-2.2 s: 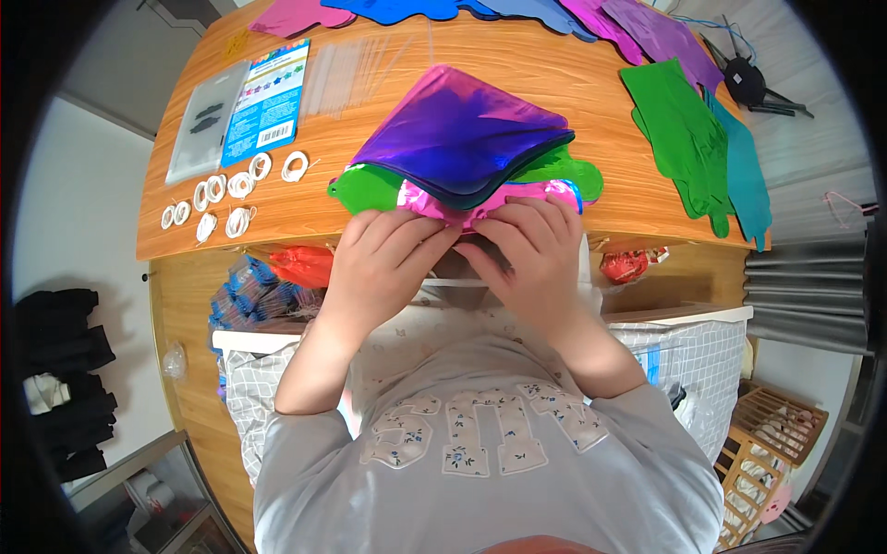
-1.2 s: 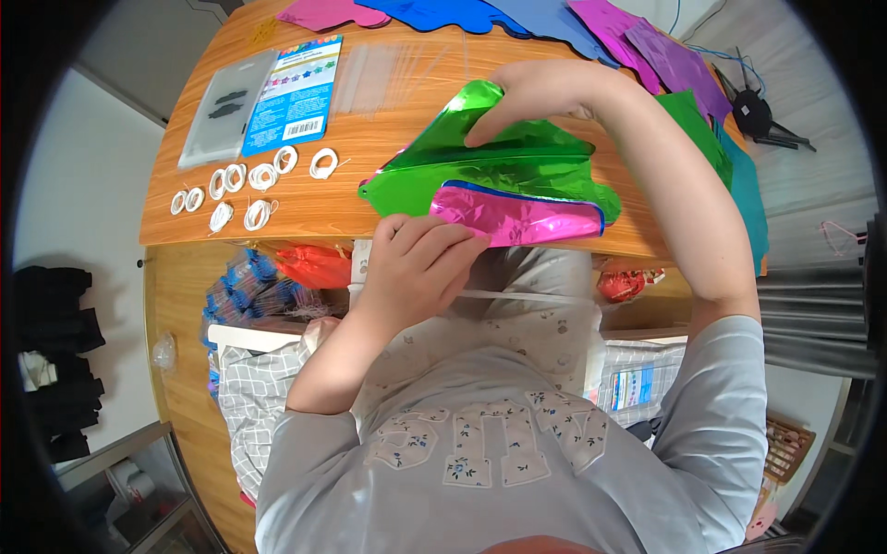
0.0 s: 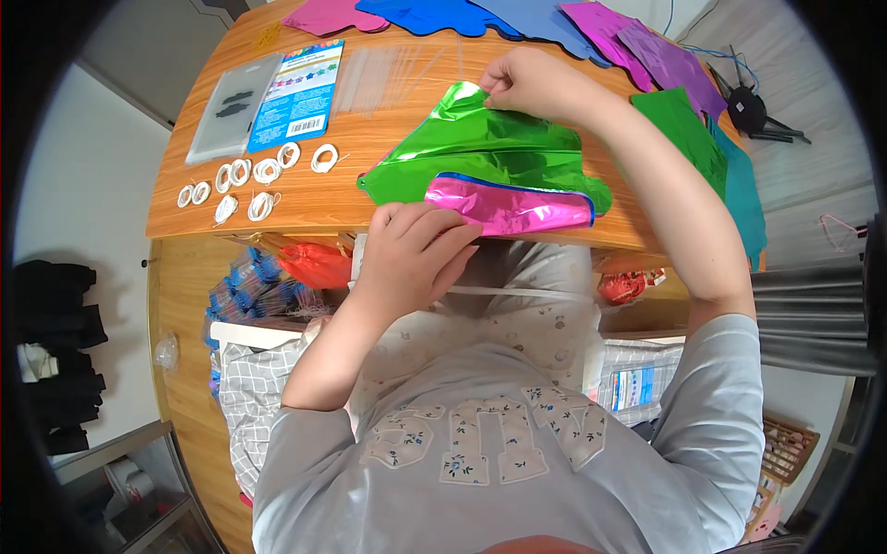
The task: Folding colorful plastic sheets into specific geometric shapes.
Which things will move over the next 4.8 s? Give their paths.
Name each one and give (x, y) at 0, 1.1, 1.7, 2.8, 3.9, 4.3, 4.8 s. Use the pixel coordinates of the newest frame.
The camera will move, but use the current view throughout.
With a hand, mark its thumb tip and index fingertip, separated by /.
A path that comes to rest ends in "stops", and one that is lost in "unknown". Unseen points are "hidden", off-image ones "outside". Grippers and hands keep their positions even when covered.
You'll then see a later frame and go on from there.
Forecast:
stack of pink and green foil balloons: (482, 166) (482, 183) (480, 190) (477, 189) (483, 172) (471, 186) (476, 191)
left hand: (463, 248)/(478, 229) (451, 233)/(452, 216) (440, 250)/(441, 228) (428, 247)/(440, 228) stops
right hand: (491, 105)/(483, 95) (495, 228)/(477, 209) (490, 232)/(480, 218) (486, 238)/(473, 216) (484, 90)/(488, 94) (506, 222)/(479, 199) (500, 236)/(484, 219)

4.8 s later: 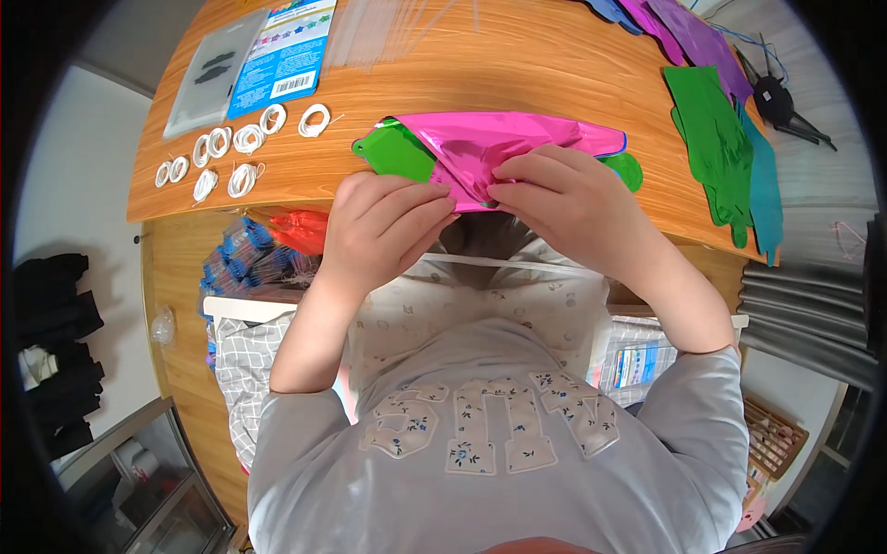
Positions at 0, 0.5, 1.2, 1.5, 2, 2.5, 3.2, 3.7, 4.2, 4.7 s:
stack of pink and green foil balloons: (492, 158) (492, 159) (502, 152) (508, 152) (510, 160) (511, 161) (501, 244) (499, 257) (493, 249) (501, 191)
left hand: (441, 217)/(448, 201) (444, 221)/(446, 202) (476, 172)/(483, 107) (469, 172)/(478, 110) (466, 177)/(474, 111) (478, 182)/(472, 112) (400, 274)/(417, 221) (455, 275)/(490, 247) (444, 258)/(450, 238) (455, 257)/(438, 232)
right hand: (517, 210)/(501, 192) (516, 213)/(503, 196) (507, 213)/(501, 201) (509, 211)/(501, 198) (559, 142)/(552, 121) (587, 156)/(585, 121) (538, 281)/(538, 274) (533, 283)/(534, 274) (535, 269)/(528, 263) (528, 242)/(518, 238)

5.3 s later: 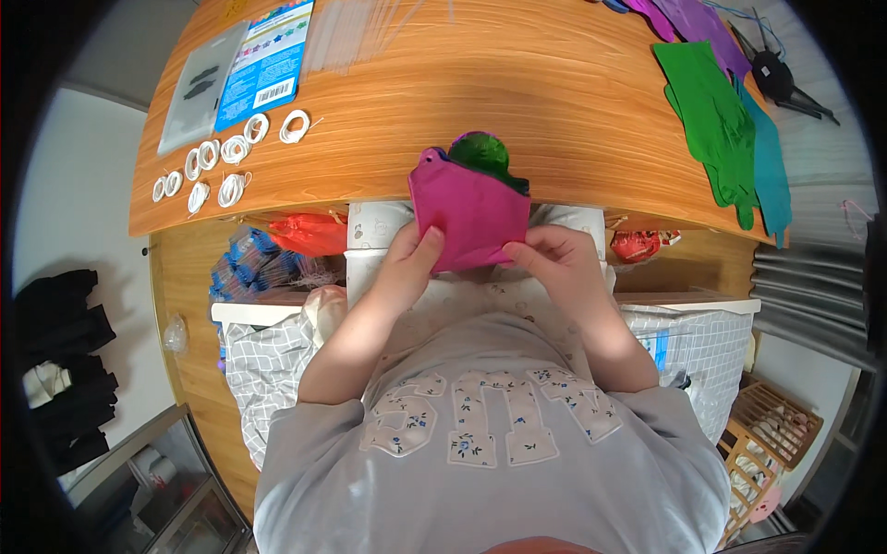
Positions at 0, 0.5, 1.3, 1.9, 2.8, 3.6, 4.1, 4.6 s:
stack of pink and green foil balloons: (471, 205) (464, 202) (491, 255) (511, 232) (508, 234) (500, 242) (499, 262) (490, 297)
left hand: (433, 221)/(451, 210) (408, 210)/(461, 200) (420, 242)/(471, 226) (469, 256)/(491, 253) (475, 289)/(487, 266) (437, 240)/(461, 214) (434, 246)/(444, 219) (415, 263)/(431, 244)
right hand: (509, 247)/(504, 242) (513, 268)/(526, 241) (548, 233)/(532, 230) (569, 224)/(555, 222) (558, 224)/(559, 217) (553, 252)/(550, 224) (550, 256)/(546, 236) (541, 270)/(540, 261)

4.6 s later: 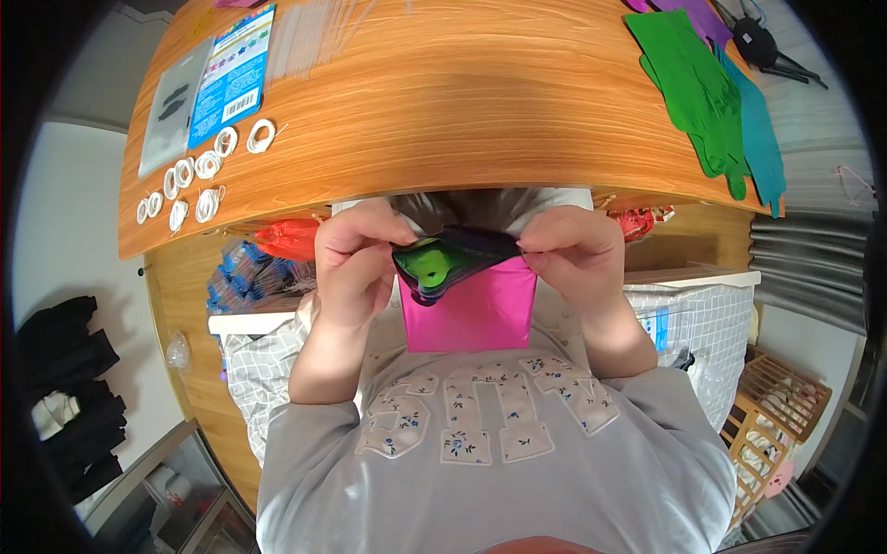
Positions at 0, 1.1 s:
left hand: (390, 260)/(402, 239) (397, 262)/(402, 269)
right hand: (519, 256)/(516, 247) (539, 274)/(541, 264)

